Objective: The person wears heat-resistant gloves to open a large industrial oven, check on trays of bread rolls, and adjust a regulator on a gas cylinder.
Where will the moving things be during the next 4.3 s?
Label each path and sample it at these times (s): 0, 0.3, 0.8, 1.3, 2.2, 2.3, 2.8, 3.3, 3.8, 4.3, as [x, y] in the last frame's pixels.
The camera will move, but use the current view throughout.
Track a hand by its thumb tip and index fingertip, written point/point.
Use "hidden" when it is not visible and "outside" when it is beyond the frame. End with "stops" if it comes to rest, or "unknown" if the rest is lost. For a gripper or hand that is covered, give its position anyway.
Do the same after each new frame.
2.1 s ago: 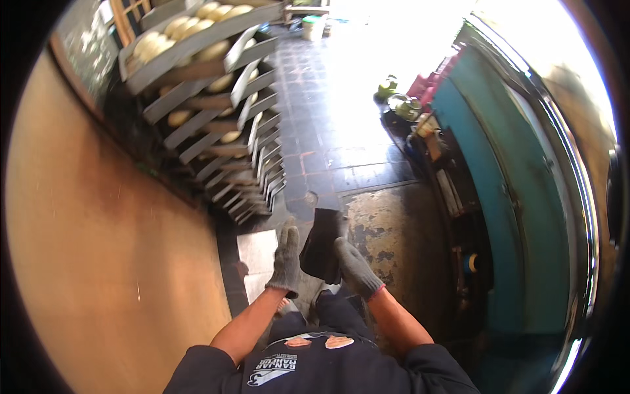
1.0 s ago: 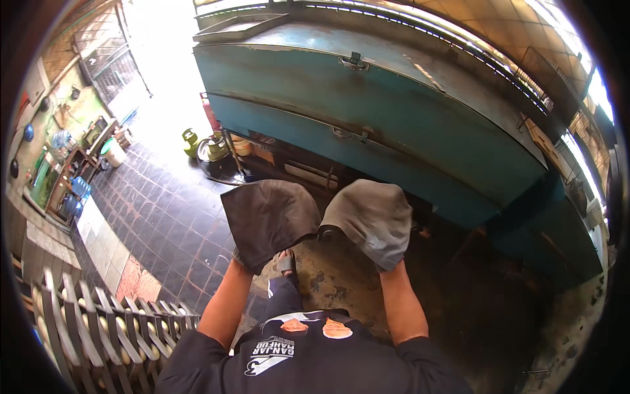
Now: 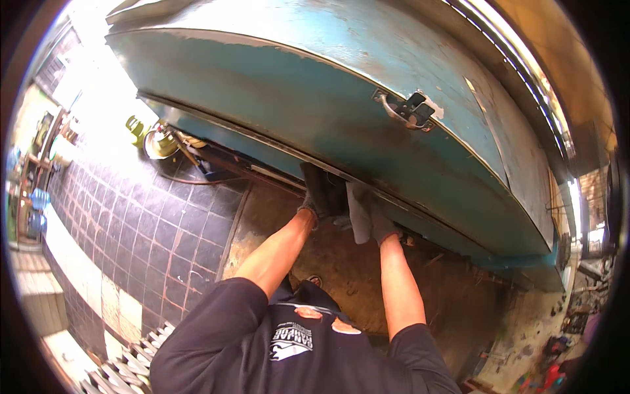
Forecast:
dark brown cloth: [323, 189] [324, 204] [315, 207] [313, 212] [336, 182] [335, 185] [342, 215] [427, 370] [466, 390] [500, 377]
light grey cloth: [362, 212] [374, 239] [380, 260] [380, 260] [388, 257] [389, 270] [412, 324] [424, 374] outside [497, 382]
long teal oven door: [337, 181] [344, 195] [332, 192] [329, 197] [346, 190] [344, 193] [491, 322] stops
left hand: [326, 161]/[341, 161] [306, 178]/[341, 166] [296, 186]/[334, 174] [298, 190]/[328, 179] [331, 151]/[354, 176] [318, 153]/[348, 170] [336, 182]/[358, 209] [442, 366]/[440, 372] [472, 390]/outside [505, 377]/[501, 382]
right hand: [362, 195]/[361, 188] [394, 220]/[381, 213] [409, 249]/[391, 234] [400, 245]/[388, 244] [394, 240]/[398, 229] [400, 263]/[399, 252] [412, 317]/[414, 312] [427, 366]/[427, 363] outside/[467, 393] outside

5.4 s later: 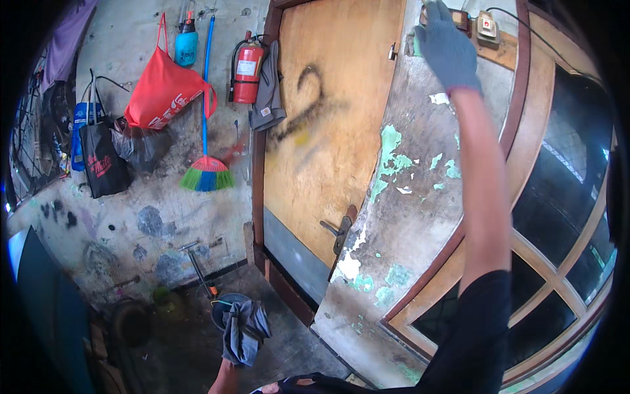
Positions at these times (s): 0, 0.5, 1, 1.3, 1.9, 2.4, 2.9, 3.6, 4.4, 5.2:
dark brown cloth: [231, 333] outside hidden hidden hidden hidden hidden hidden hidden hidden
light grey cloth: [248, 331] [243, 393] outside hidden hidden hidden hidden hidden hidden hidden
left hand: [234, 311]/[247, 305] [223, 391]/[224, 381] outside unknown
right hand: [422, 22]/[430, 2] [297, 353]/[295, 350] [274, 385]/[274, 384] outside unknown

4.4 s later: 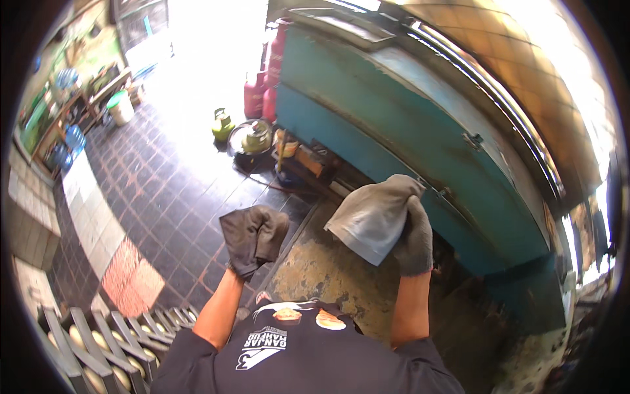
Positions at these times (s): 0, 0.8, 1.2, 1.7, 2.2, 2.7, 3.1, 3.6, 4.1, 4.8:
dark brown cloth: [253, 235] [318, 248] [316, 256] [309, 229] [291, 236] [275, 251] [286, 260] [280, 302] [276, 287] [251, 281]
light grey cloth: [374, 218] [394, 268] [401, 278] [392, 263] [373, 274] [360, 298] [372, 305] [380, 327] [369, 305] [356, 310]
left hand: [273, 220]/[277, 225] [329, 250]/[329, 230] [330, 258]/[330, 243] [318, 221]/[314, 205] [303, 227]/[308, 230] [275, 231]/[282, 244] [289, 246]/[294, 260] [286, 287]/[294, 295] [292, 285]/[292, 284] [251, 261]/[258, 277]
right hand: [413, 200]/[394, 188] [380, 260]/[385, 251] [385, 276]/[388, 271] [389, 256]/[381, 245] [368, 273]/[373, 263] [360, 290]/[360, 287] [371, 298]/[368, 295] [376, 312]/[370, 313] [365, 295]/[359, 300] [355, 297]/[348, 297]

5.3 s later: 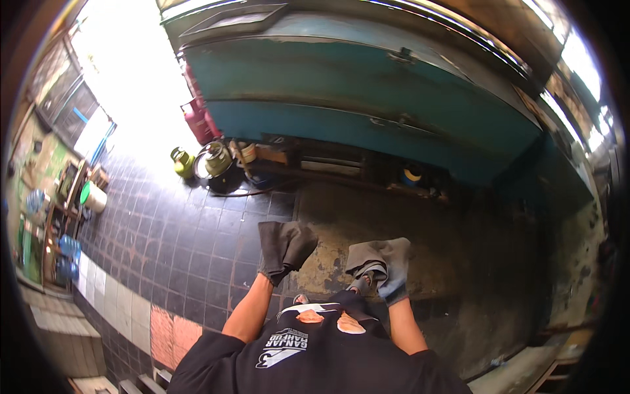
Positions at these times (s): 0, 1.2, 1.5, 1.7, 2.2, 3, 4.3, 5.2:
dark brown cloth: [285, 246] [359, 154] [373, 126] [372, 135] [381, 159] [380, 140] [311, 232] [268, 267]
light grey cloth: [379, 263] [417, 173] [400, 148] [399, 139] [410, 138] [411, 136] [426, 258] [373, 250]
long teal oven door: [376, 135] [376, 135] [380, 130] [378, 133] [378, 151] [379, 133] [375, 136] [375, 136]
left hand: [298, 238]/[303, 237] [370, 146]/[368, 141] [387, 117]/[382, 116] [382, 122]/[379, 122] [371, 161]/[366, 153] [379, 124]/[377, 122] [288, 217]/[309, 222] [242, 247]/[268, 253]
right hand: [387, 247]/[381, 246] [406, 167]/[401, 166] [398, 147]/[397, 139] [399, 141]/[394, 130] [403, 126]/[401, 117] [405, 128]/[404, 122] [419, 260]/[413, 251] [369, 240]/[359, 248]

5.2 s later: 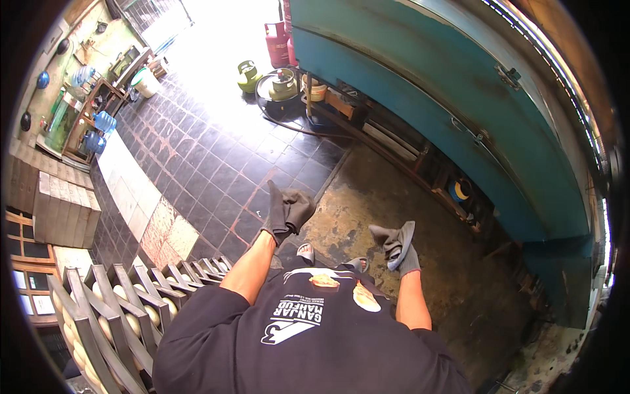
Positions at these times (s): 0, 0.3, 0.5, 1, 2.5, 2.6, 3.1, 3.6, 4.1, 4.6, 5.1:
dark brown cloth: [289, 209] [317, 189] [344, 193] [361, 147] [407, 97] [405, 99] [347, 47] [328, 31] [324, 27] [318, 30] [318, 32]
light grey cloth: [394, 243] [362, 202] [364, 183] [377, 152] [397, 106] [396, 110] [366, 47] [344, 31] [337, 27] [331, 28] [330, 33]
left hand: [274, 179]/[296, 196] [315, 163]/[334, 183] [342, 171]/[356, 179] [361, 131]/[376, 135] [393, 84]/[408, 87] [389, 85]/[402, 88] [341, 36]/[352, 31] [321, 22]/[332, 17] [321, 19]/[332, 14] [314, 23]/[323, 17] [316, 26]/[327, 22]
right hand: [396, 232]/[382, 233] [368, 196]/[361, 200] [348, 182]/[345, 179] [429, 139]/[426, 137] [523, 61]/[524, 58] [504, 58]/[506, 53] outside outside outside outside outside

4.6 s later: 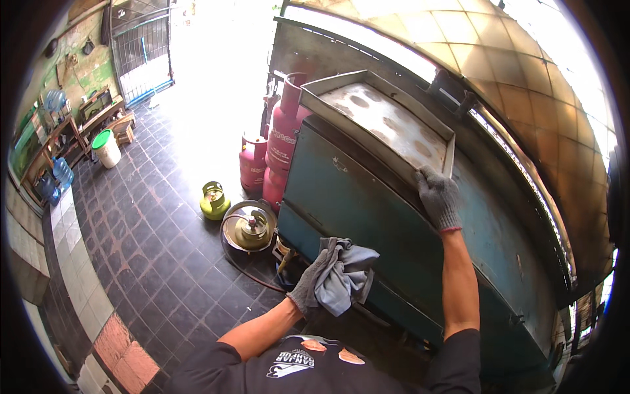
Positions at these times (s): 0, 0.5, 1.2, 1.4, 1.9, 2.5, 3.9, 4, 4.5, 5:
dark brown cloth: [329, 270] [329, 274] [293, 294] [331, 329] [400, 371] [455, 370] outside outside outside outside
light grey cloth: [348, 274] [346, 280] [313, 301] [347, 336] [405, 381] [456, 379] outside outside outside outside
left hand: [324, 251]/[339, 245] [326, 259]/[342, 253] [303, 292]/[299, 277] [339, 329]/[340, 313] [408, 370]/[415, 363] [463, 362]/[466, 365] outside outside outside outside
right hand: [418, 174]/[421, 174] [420, 164]/[422, 159] [412, 316]/[419, 310] [401, 376]/[402, 376] outside outside outside outside outside outside

